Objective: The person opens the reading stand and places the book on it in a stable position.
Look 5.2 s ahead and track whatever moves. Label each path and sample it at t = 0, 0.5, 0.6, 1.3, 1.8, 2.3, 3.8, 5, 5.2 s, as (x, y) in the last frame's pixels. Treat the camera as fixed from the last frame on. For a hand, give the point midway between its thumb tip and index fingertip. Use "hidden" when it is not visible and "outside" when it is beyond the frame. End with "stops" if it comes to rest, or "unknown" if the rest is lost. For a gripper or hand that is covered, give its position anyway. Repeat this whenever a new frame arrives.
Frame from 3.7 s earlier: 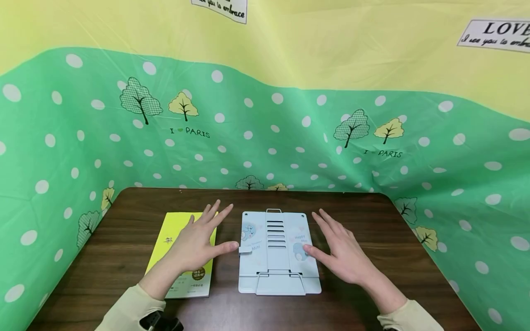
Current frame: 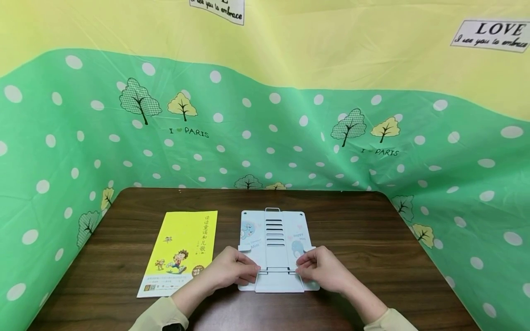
left hand: (268, 274) (267, 278) (268, 278) (269, 280) (269, 282) (269, 284) (267, 288) (245, 237) (245, 232)
right hand: (305, 272) (306, 274) (306, 275) (306, 277) (309, 279) (309, 282) (310, 286) (319, 242) (321, 233)

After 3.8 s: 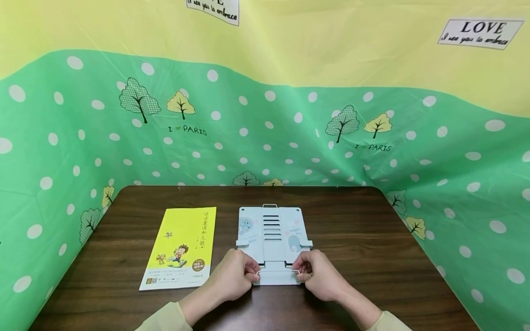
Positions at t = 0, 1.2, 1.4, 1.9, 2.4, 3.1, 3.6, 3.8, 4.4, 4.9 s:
left hand: (265, 279) (243, 231) (243, 227) (246, 222) (248, 221) (248, 217) (248, 214) (248, 214) (247, 213) (248, 209)
right hand: (306, 276) (315, 235) (317, 227) (314, 224) (312, 225) (314, 221) (315, 219) (316, 218) (319, 218) (321, 216)

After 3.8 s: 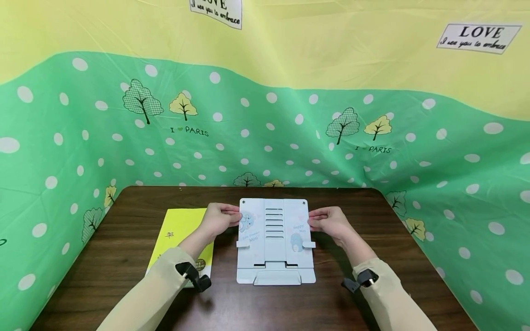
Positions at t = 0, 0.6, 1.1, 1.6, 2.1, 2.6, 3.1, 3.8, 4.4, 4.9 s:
left hand: (249, 214) (248, 213) (249, 209) (249, 206) (250, 203) (251, 201) (252, 198) (253, 195) stops
right hand: (316, 219) (319, 219) (322, 217) (323, 216) (325, 216) (328, 216) (328, 217) (329, 221) (328, 224) (327, 228)

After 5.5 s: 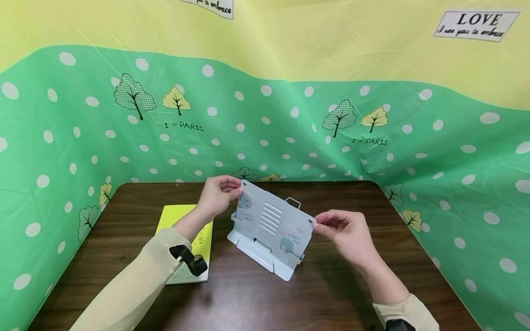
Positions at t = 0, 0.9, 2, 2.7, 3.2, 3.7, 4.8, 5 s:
left hand: (250, 188) (283, 195) (296, 205) (293, 204) (293, 203) (294, 205) (290, 207) (289, 207)
right hand: (323, 226) (323, 226) (322, 224) (320, 227) (318, 228) (318, 231) (305, 240) (302, 241)

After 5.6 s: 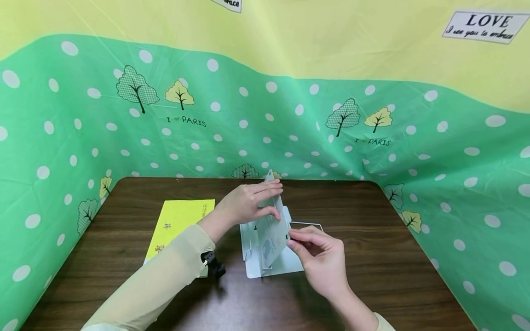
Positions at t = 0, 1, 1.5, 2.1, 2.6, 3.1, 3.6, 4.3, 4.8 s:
left hand: (290, 205) (288, 206) (286, 205) (284, 218) (283, 220) (280, 220) (275, 217) (271, 213) (269, 213)
right hand: (296, 240) (284, 242) (278, 242) (278, 239) (279, 240) (287, 236) (300, 232) (310, 238) (314, 248)

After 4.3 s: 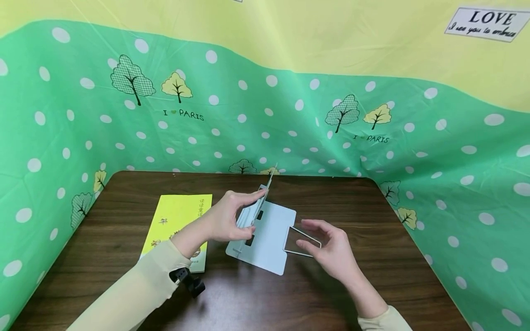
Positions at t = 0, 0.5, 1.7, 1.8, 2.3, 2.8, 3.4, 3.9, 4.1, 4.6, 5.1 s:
left hand: (269, 210) (268, 209) (259, 200) stops
right hand: (308, 235) (311, 244) (314, 254) (313, 254) (313, 256) (315, 253) (312, 239) (305, 231) (303, 230) (297, 226) (296, 226)

